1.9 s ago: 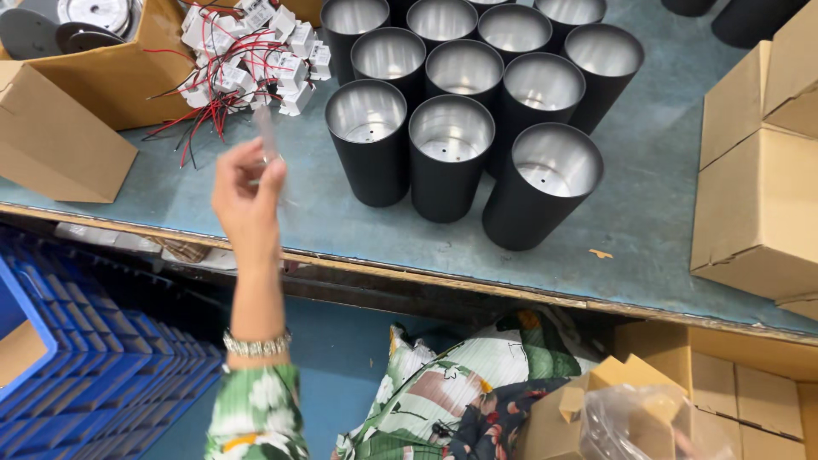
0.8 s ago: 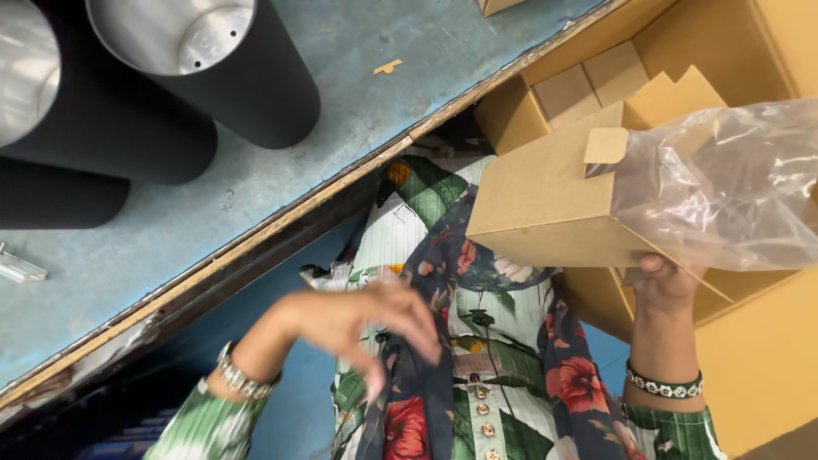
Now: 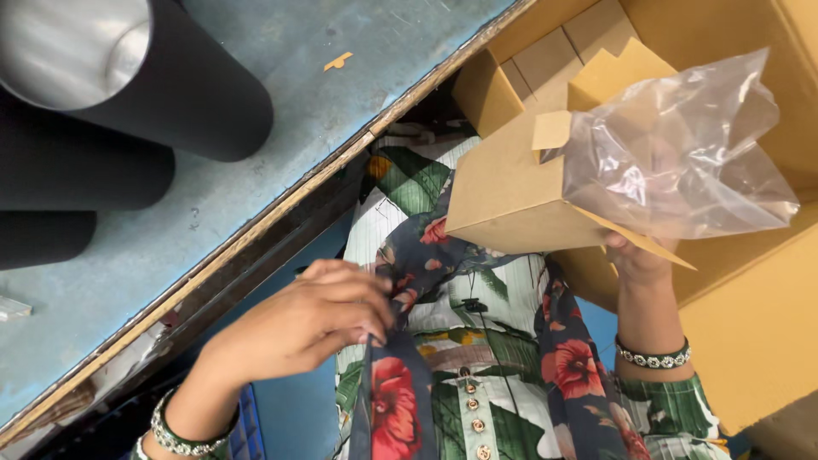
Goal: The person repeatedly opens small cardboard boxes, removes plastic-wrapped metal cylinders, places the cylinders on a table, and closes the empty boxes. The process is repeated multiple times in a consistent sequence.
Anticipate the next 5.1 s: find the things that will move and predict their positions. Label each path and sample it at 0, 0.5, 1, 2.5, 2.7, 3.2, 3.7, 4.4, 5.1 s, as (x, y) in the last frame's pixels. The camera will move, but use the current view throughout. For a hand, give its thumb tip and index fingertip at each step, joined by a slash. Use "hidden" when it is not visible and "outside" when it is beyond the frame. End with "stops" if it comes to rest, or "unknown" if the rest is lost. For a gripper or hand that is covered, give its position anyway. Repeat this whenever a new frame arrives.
small cardboard box: (537, 179) (521, 182) (508, 180) (515, 189) (517, 185) (511, 189) (515, 189) (522, 185) (527, 184)
clear plastic bag: (671, 153) (639, 168) (594, 166) (597, 178) stops
left hand: (361, 346)/(366, 343) (370, 326)/(353, 315) (388, 320)/(410, 312) (467, 316)/(472, 297) (422, 300)/(431, 289) (383, 327)/(410, 309) (426, 310)/(433, 306) (430, 301)/(432, 290) (452, 300)/(456, 290)
right hand: (609, 242)/(638, 149) (638, 184)/(629, 131) (577, 192)/(596, 129) (557, 219)/(591, 148) (559, 215)/(591, 145) (554, 216)/(586, 148) (553, 216)/(576, 162) (563, 215)/(575, 179) (564, 221)/(582, 169)

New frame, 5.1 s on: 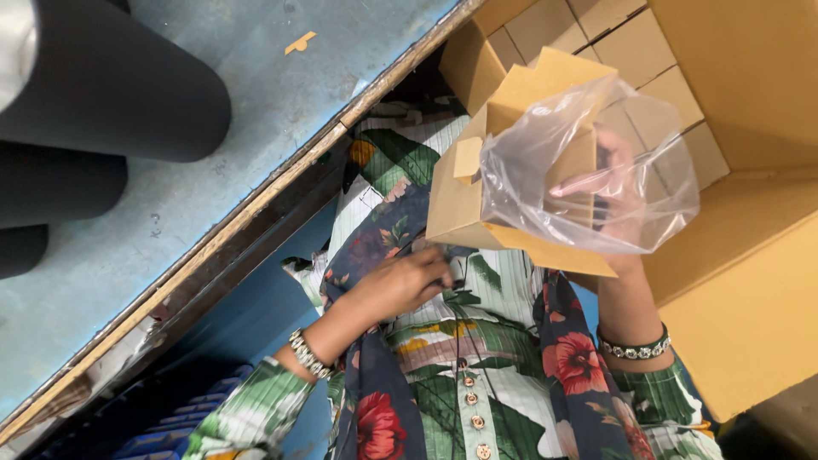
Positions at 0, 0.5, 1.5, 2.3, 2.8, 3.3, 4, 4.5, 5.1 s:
small cardboard box: (511, 176) (430, 251) (408, 238) (442, 229) (459, 233) (445, 235) (458, 243) (454, 246) (463, 262)
clear plastic bag: (588, 169) (438, 262) (413, 257) hidden hidden hidden hidden hidden hidden
left hand: (439, 293)/(443, 283) (391, 356)/(376, 260) (386, 290)/(365, 189) (427, 228)/(432, 203) (437, 221)/(437, 215) (416, 214)/(431, 192) (451, 217)/(450, 202) (436, 221)/(445, 205) (444, 232)/(443, 214)
right hand: (549, 215)/(570, 159) (473, 281)/(473, 235) (443, 297)/(465, 167) (641, 248)/(635, 144) (466, 296)/(464, 218) (459, 285)/(444, 173) (447, 286)/(435, 176) (450, 292)/(438, 175) (485, 312)/(454, 195)

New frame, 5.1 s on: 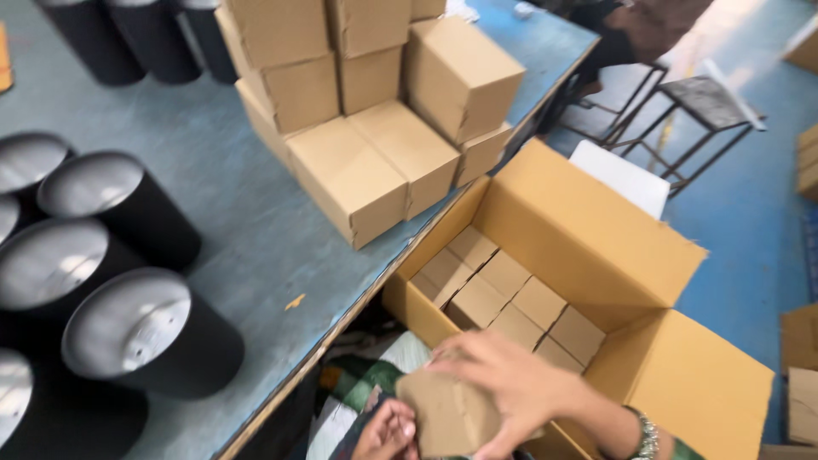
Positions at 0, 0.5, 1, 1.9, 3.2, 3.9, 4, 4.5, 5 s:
small cardboard box: (450, 411) (429, 123) (427, 178) stops
small cardboard box: (476, 304) (476, 304) (476, 304) (478, 295) (405, 400) (397, 444) (396, 445) (395, 441) (393, 452)
left hand: (428, 415)/(423, 401) (459, 429)/(457, 424) outside/(421, 452) (438, 358)/(418, 346) (393, 448)/(372, 355) (392, 416)/(389, 379) (387, 423)/(384, 381) (388, 426)/(374, 389) (374, 443)/(376, 417)
right hand: (480, 459)/(430, 362) (409, 212)/(406, 160) (475, 212)/(504, 176) (459, 323)/(484, 254) (440, 415)/(438, 344) outside/(376, 384) outside/(376, 393) outside/(379, 390) outside/(371, 411)

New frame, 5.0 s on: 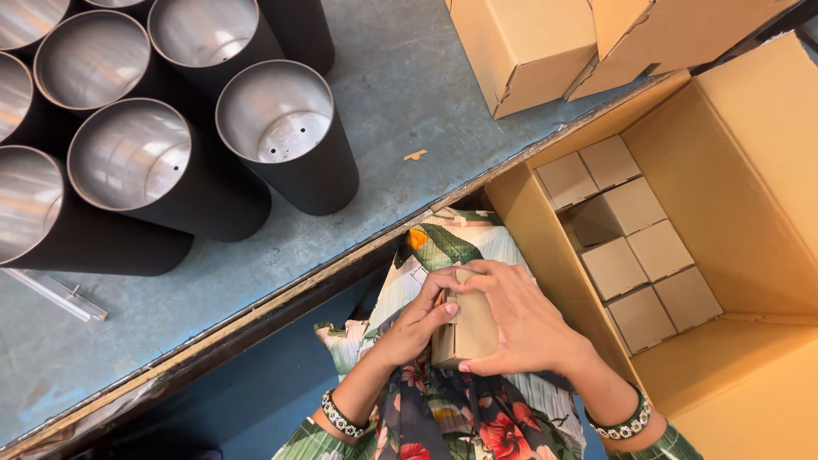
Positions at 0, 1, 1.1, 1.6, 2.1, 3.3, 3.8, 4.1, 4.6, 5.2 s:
small cardboard box: (468, 322) (478, 314) (474, 312) (479, 314) (494, 309) (482, 347) (473, 337) (438, 351) (463, 339) (455, 337)
clear plastic bag: hidden hidden hidden (453, 300) (469, 296) (472, 343) (472, 337) (437, 341) (459, 334) (453, 337)
black metal cylinder: hidden hidden hidden hidden hidden (473, 344) (471, 338) (436, 346) (455, 341) (453, 342)
left hand: (451, 307)/(459, 287) (446, 309)/(451, 289) (442, 309)/(445, 287) (430, 311)/(429, 298) (463, 333)/(463, 302) (451, 281)/(453, 275) (450, 328)/(461, 324) (433, 371)/(426, 365) (424, 366)/(409, 357) (447, 340)/(472, 322)
right hand: (465, 363)/(464, 281) (478, 356)/(461, 298) (475, 354)/(461, 303) (546, 334)/(535, 272) (571, 332)/(572, 300) (511, 389)/(500, 300) (493, 382)/(490, 297) (477, 396)/(463, 314) (500, 386)/(491, 298) (495, 390)/(492, 366)

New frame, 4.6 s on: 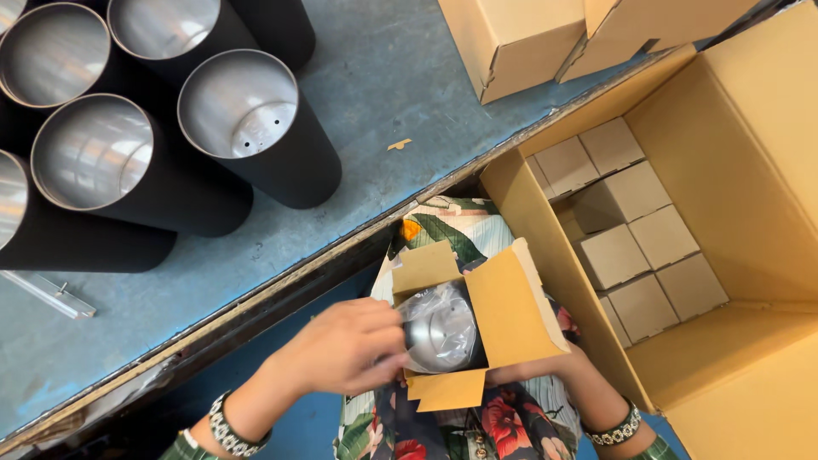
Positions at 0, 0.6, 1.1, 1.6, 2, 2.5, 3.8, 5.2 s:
small cardboard box: (450, 330) (443, 327) (438, 320) (445, 308) (495, 322) (495, 322) (572, 304) (484, 320)
clear plastic bag: (437, 327) (434, 329) (430, 309) (406, 313) (461, 332) (505, 324) (478, 360) hidden
black metal cylinder: (441, 332) (435, 334) (429, 317) (400, 305) (458, 331) (384, 370) (303, 38) (303, 38)
left hand: (401, 359)/(386, 349) (427, 332)/(453, 314) (451, 349)/(443, 335) (414, 352)/(396, 349) (457, 376)/(448, 370) (395, 428)/(389, 404) (433, 410)/(493, 321) (499, 358)/(519, 328)
right hand: (487, 377)/(478, 288) (482, 380)/(480, 357) (456, 375)/(450, 327) (457, 359)/(467, 250) (502, 410)/(515, 246) (509, 357)/(483, 260) (513, 351)/(508, 293) (500, 365)/(459, 295)

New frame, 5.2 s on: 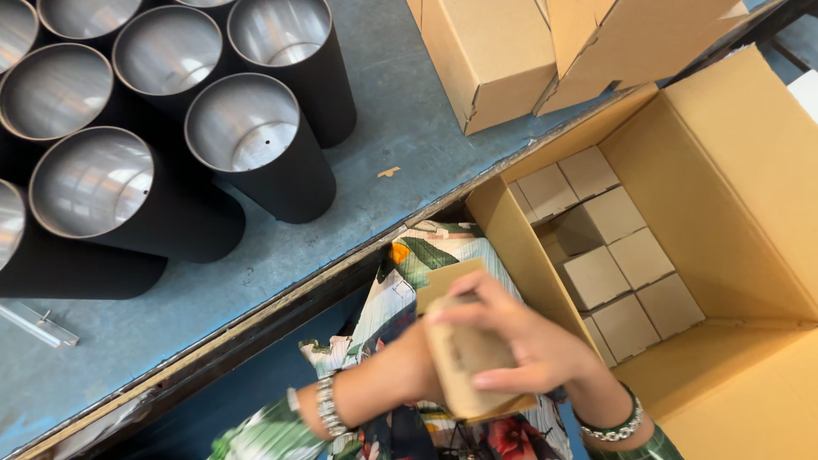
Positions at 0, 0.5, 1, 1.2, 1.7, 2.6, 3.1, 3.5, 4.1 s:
small cardboard box: (470, 342) (475, 334) (483, 346) (487, 351) (495, 363) (492, 364) (495, 355) (489, 353) (487, 361)
clear plastic bag: hidden (474, 347) (481, 351) (485, 357) (492, 366) hidden hidden hidden hidden
left hand: (487, 381)/(505, 351) (461, 383)/(436, 352) (423, 338)/(430, 321) (436, 333)/(429, 287) (467, 438)/(459, 313) (476, 370)/(475, 324) (481, 359)/(473, 337) (462, 355)/(460, 335) (477, 355)/(476, 341)
right hand: (487, 388)/(446, 319) (623, 322)/(595, 285) (630, 309)/(611, 329) (634, 307)/(616, 331) (646, 293)/(616, 318) (480, 339)/(468, 296) (511, 336)/(491, 310) (493, 344)/(509, 338) (472, 428)/(441, 293)

